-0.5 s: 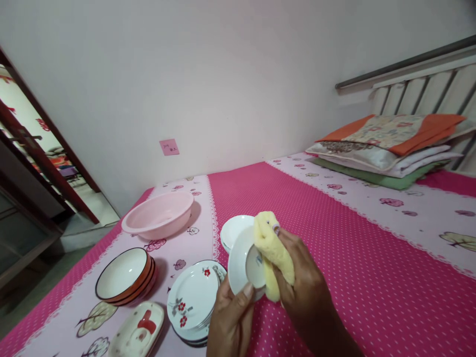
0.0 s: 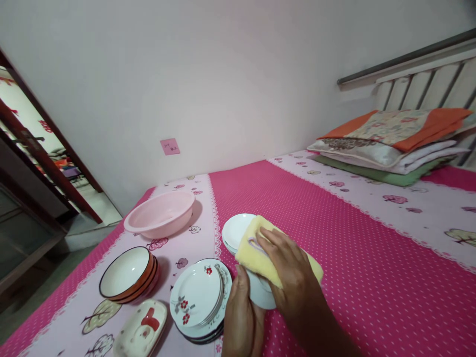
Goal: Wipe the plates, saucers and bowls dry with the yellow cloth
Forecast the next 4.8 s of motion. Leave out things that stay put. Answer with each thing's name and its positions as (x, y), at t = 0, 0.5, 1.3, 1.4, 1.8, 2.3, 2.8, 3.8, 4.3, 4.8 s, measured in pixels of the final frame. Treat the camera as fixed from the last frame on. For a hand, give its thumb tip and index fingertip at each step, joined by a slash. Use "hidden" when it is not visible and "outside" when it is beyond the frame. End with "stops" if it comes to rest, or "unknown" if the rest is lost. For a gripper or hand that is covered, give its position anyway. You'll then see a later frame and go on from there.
yellow cloth: (268, 256) (255, 301) (255, 279) (254, 295) (281, 258) (262, 269) (247, 299) (300, 281) (271, 264) (258, 274)
small white saucer with red flowers: (260, 282) (237, 261) (231, 266) (235, 261) (238, 269) (230, 264) (234, 257) (258, 267) (254, 259) (251, 253)
left hand: (239, 262)/(247, 245) (212, 263)/(231, 246) (215, 262)/(236, 252) (214, 261)/(237, 250) (208, 261)/(228, 243) (201, 263)/(221, 242) (208, 267)/(225, 256) (235, 263)/(234, 242) (239, 261)/(244, 245) (234, 266)/(235, 253)
right hand: (267, 262)/(255, 238) (238, 312)/(233, 314) (250, 285)/(232, 282) (249, 294)/(233, 304) (285, 265)/(262, 253) (274, 273)/(253, 264) (251, 310)/(230, 292) (285, 243)/(274, 245) (267, 265)/(262, 266) (255, 281)/(237, 282)

